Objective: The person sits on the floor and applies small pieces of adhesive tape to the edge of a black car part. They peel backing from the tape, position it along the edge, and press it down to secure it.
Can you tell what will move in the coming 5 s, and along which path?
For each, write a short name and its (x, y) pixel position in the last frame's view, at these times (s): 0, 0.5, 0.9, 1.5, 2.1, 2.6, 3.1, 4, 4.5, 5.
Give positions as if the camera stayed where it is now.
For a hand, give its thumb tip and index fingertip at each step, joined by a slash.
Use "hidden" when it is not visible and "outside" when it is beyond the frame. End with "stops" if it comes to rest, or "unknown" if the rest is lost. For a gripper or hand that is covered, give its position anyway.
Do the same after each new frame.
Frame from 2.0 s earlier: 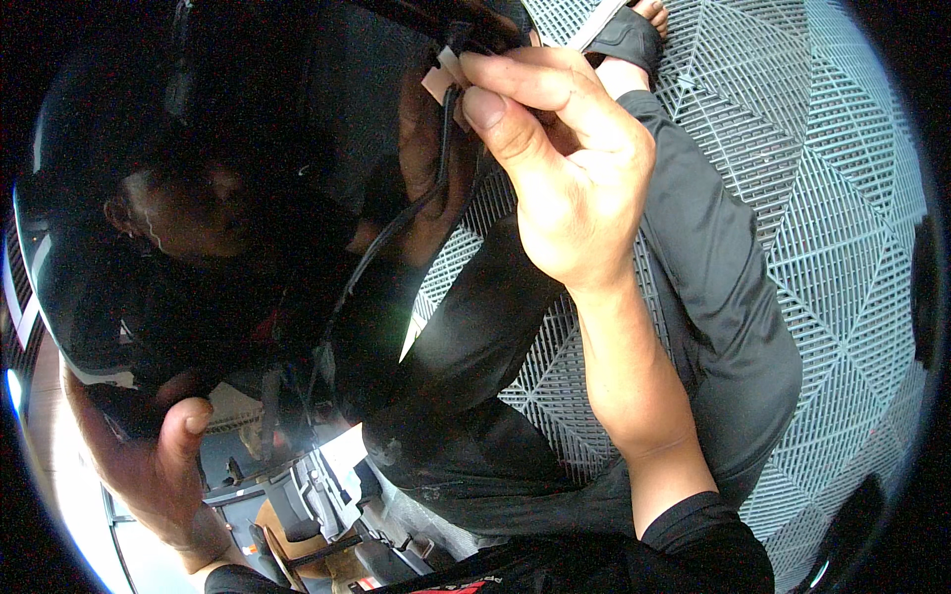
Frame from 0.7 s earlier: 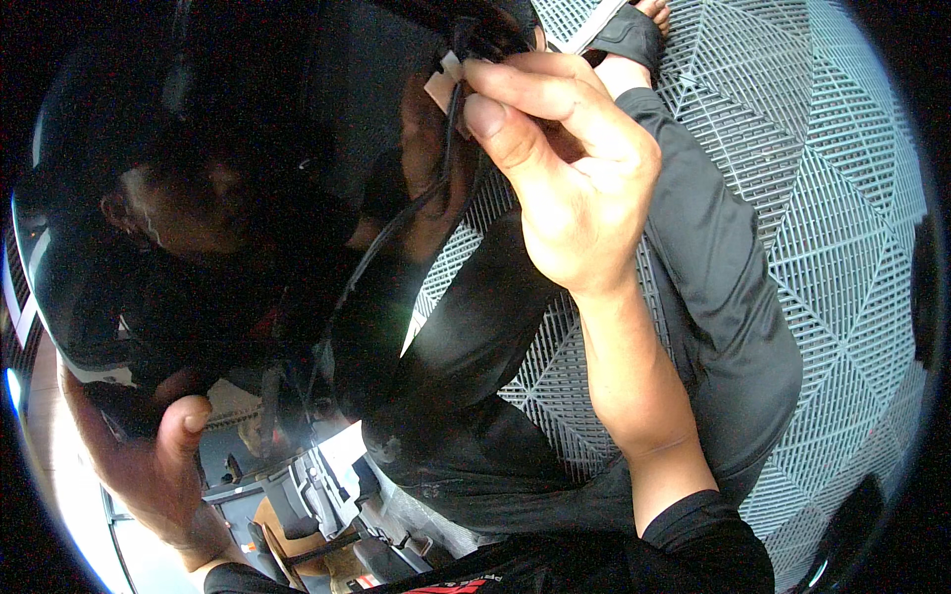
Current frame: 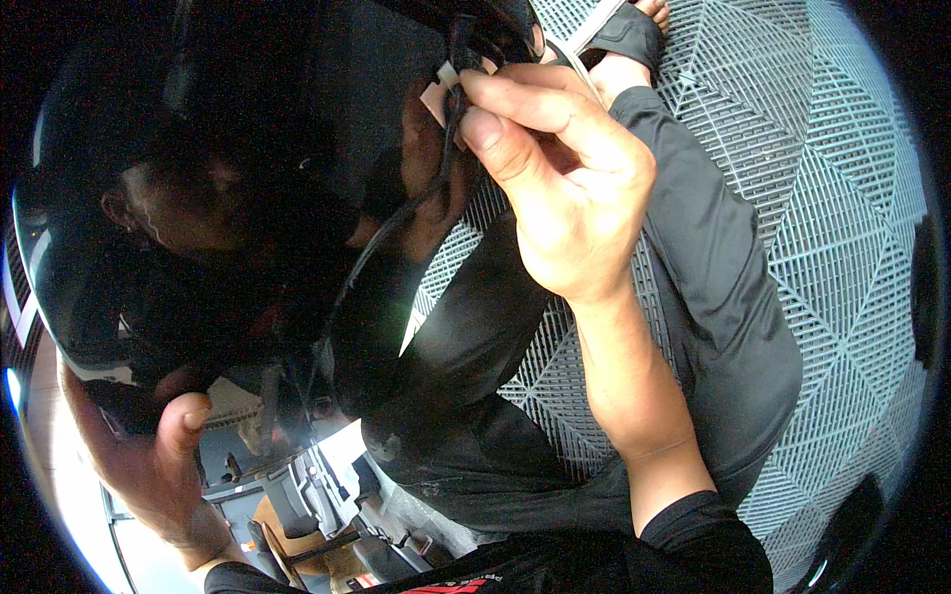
small metal razor blade: (450, 77) (453, 87) (453, 98) (461, 102) (454, 116) (454, 129) (450, 138) (440, 147) (431, 157) (485, 197)
thin black strip of film: (453, 122) (462, 121) (465, 134) (475, 140) (471, 151) (471, 166) (475, 174) (480, 184) (475, 196) hidden
left hand: (200, 398)/(72, 329) (204, 398)/(72, 326) (212, 397)/(75, 316) (214, 393)/(76, 309) (190, 388)/(82, 310) (203, 390)/(80, 296) (193, 386)/(84, 300) (201, 391)/(78, 310) (187, 385)/(80, 316) (214, 389)/(74, 304)
right hand: (469, 121)/(466, 85) (465, 131)/(466, 96) (464, 145)/(468, 107) (469, 154)/(472, 112) (468, 165)/(468, 125) (458, 180)/(467, 142) (457, 185)/(460, 144) (446, 195)/(456, 172) (440, 208)/(444, 184) (513, 199)/(491, 151)

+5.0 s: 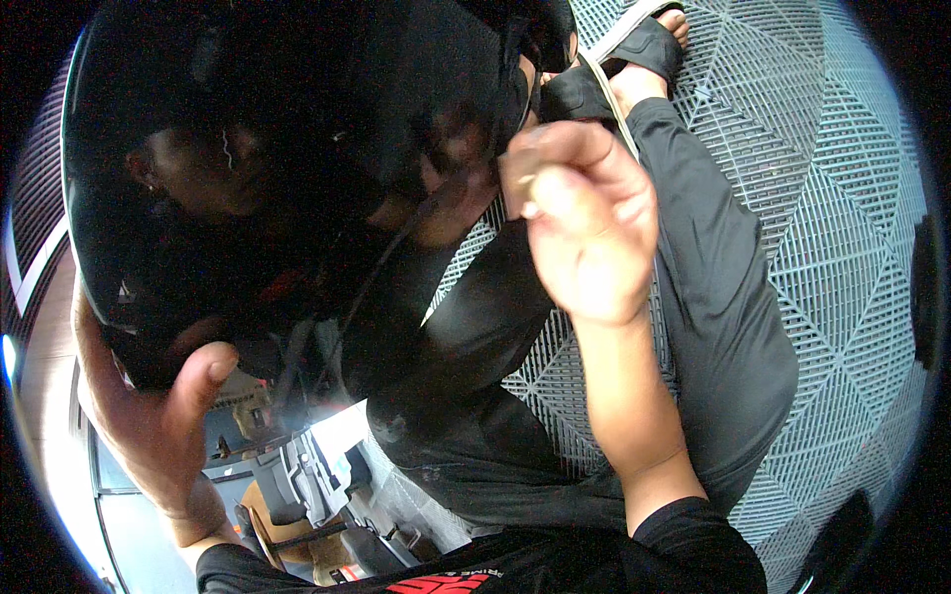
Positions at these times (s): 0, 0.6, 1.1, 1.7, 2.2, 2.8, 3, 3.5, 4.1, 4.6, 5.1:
small metal razor blade: (520, 178) hidden hidden (588, 74) (547, 51) (522, 141) (513, 135) (509, 122) (494, 117) (490, 119) (479, 118)
left hand: (229, 350)/(90, 254) (224, 317)/(104, 216) (214, 306)/(120, 194) (212, 360)/(113, 268) (281, 475)/(189, 429) (469, 256)/(489, 214) (472, 221)/(491, 182) (485, 180)/(501, 140) (488, 177)/(503, 134) (459, 190)/(490, 134) (465, 190)/(495, 132)
right hand: (546, 182)/(528, 138) (615, 184)/(593, 125) (474, 364)/(470, 323) (707, 31)/outside (571, 60)/(556, 38) (527, 161)/(517, 115) (516, 158)/(516, 122) (519, 138)/(513, 119) (502, 131)/(503, 127) (497, 132)/(497, 128) (487, 135)/(492, 136)

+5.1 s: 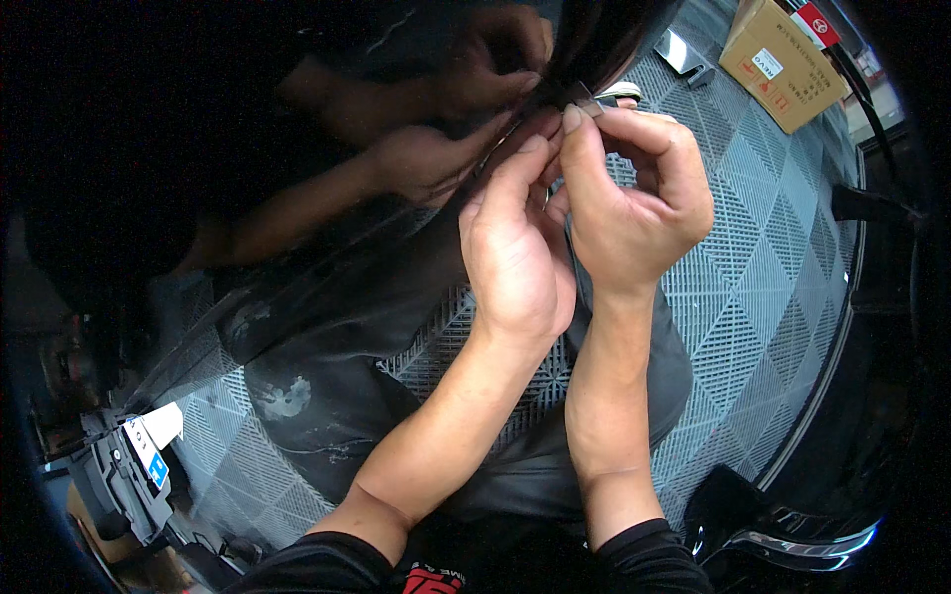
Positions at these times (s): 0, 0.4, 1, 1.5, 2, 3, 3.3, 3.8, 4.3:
small metal razor blade: (585, 101) (587, 101) (580, 95) (580, 93) (580, 92) (581, 95) (579, 91) (570, 95) (548, 168)
left hand: (510, 144)/(548, 113) (504, 126)/(554, 95) (527, 115)/(556, 91) (527, 115)/(557, 90) (527, 116)/(559, 91) (526, 117)/(567, 90) (527, 110)/(574, 92) (526, 116)/(572, 105) (503, 109)/(535, 86)
right hand: (572, 114)/(595, 118) (574, 112)/(596, 108) (565, 102)/(586, 110) (565, 109)/(591, 104) (563, 106)/(587, 105) (571, 106)/(587, 107) (573, 105)/(584, 113) (562, 108)/(576, 113) (554, 175)/(573, 174)

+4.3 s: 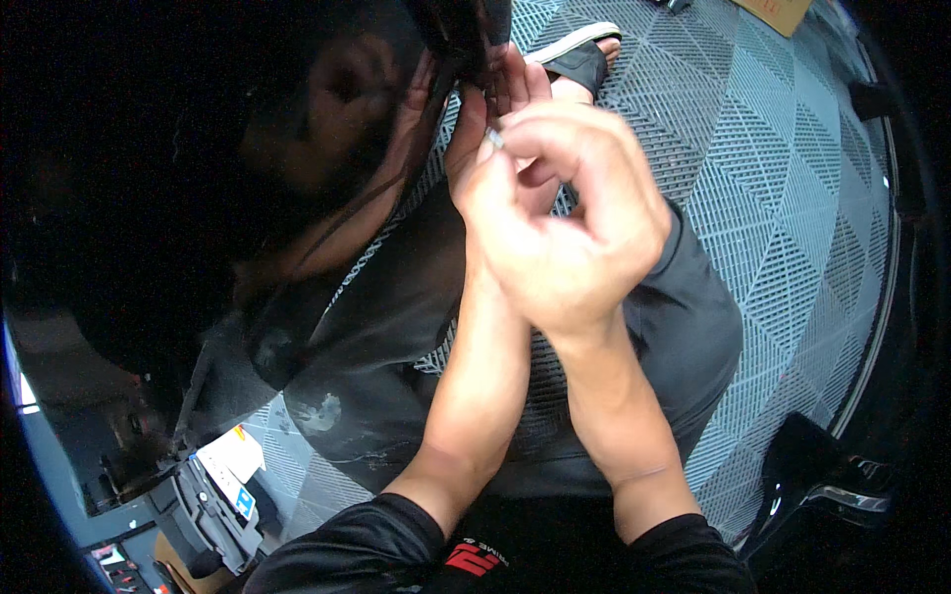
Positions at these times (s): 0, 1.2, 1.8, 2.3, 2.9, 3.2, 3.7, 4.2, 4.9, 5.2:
small metal razor blade: (493, 138) (406, 166) (404, 154) (408, 151) (412, 144) (411, 143) (414, 134) (418, 125) (419, 114) (422, 112)
left hand: (466, 89)/(491, 55) (451, 103)/(470, 64) (453, 100)/(466, 60) (459, 103)/(474, 64) (470, 112)/(490, 73) (473, 114)/(493, 77) (473, 117)/(497, 80) stops
right hand: (507, 143)/(517, 137) (416, 188)/(423, 181) (409, 182)/(412, 165) (409, 183)/(412, 162) (415, 184)/(418, 160) (412, 182)/(418, 159) (424, 164)/(425, 147) (431, 153)/(429, 136) (436, 140)/(438, 117) (437, 137)/(435, 119)

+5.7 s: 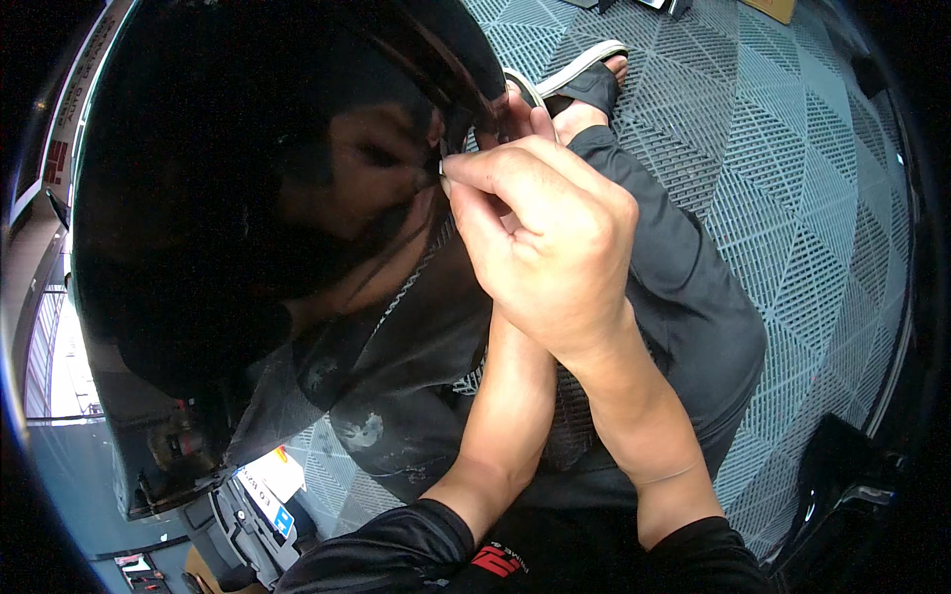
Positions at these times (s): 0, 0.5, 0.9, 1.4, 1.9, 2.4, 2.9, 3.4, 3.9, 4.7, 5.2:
small metal razor blade: (444, 163) (459, 163) (456, 163) (484, 153) (477, 151) (485, 147) hidden hidden hidden hidden hidden
left hand: (496, 153)/(521, 116) (508, 148)/(537, 112) (520, 141)/(555, 112) (534, 128)/(556, 105) (499, 158)/(531, 120) (497, 174)/(526, 124) (500, 158)/(523, 116) (502, 166)/(519, 122) (492, 173)/(515, 115) (486, 175)/(513, 124) (484, 172)/(516, 116)
right hand: (464, 180)/(462, 165) (486, 175)/(477, 159) (483, 170)/(477, 157) (497, 162)/(496, 149) (497, 164)/(491, 145) (491, 167)/(492, 147) (492, 162)/(519, 100) (503, 147)/(515, 39) (496, 151)/(513, 40) (490, 153)/(505, 45) (485, 150)/(504, 54)

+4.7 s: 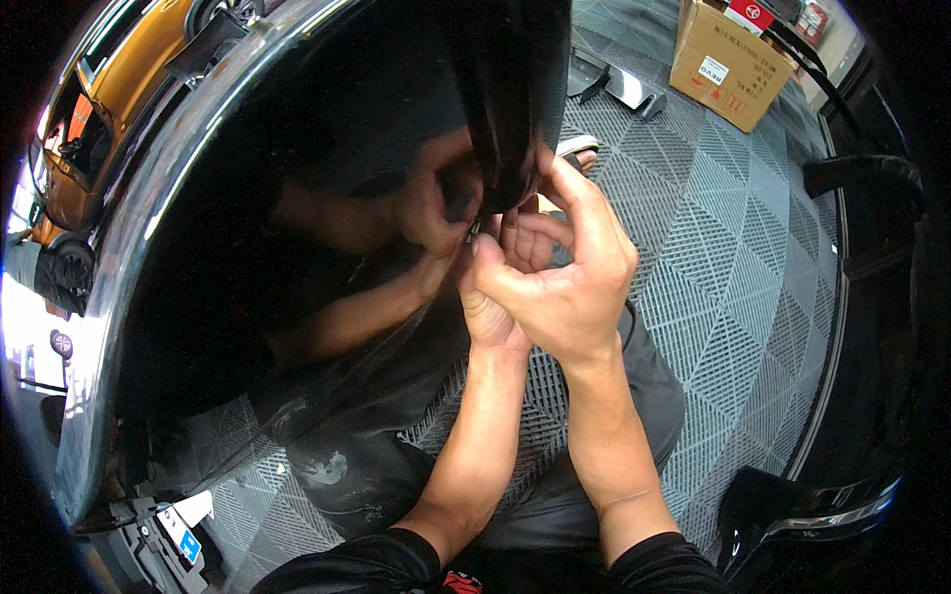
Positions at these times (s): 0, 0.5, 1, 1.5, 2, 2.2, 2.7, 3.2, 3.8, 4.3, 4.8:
left hand: (472, 247)/(503, 205) (470, 243)/(505, 197) (475, 238)/(511, 195) (478, 235)/(510, 196) (482, 231)/(506, 198) (483, 228)/(507, 199) (486, 232)/(506, 196) (468, 242)/(507, 189) (470, 241)/(497, 233) (472, 238)/(501, 231) (473, 252)/(508, 248)
right hand: (493, 234)/(539, 147) (490, 230)/(535, 155) (488, 222)/(529, 166) (492, 221)/(531, 169) (493, 218)/(530, 169) (492, 219)/(530, 169) (495, 218)/(534, 171) (492, 229)/(535, 169) (499, 227)/(540, 159) (501, 246)/(510, 223) (492, 249)/(497, 227)

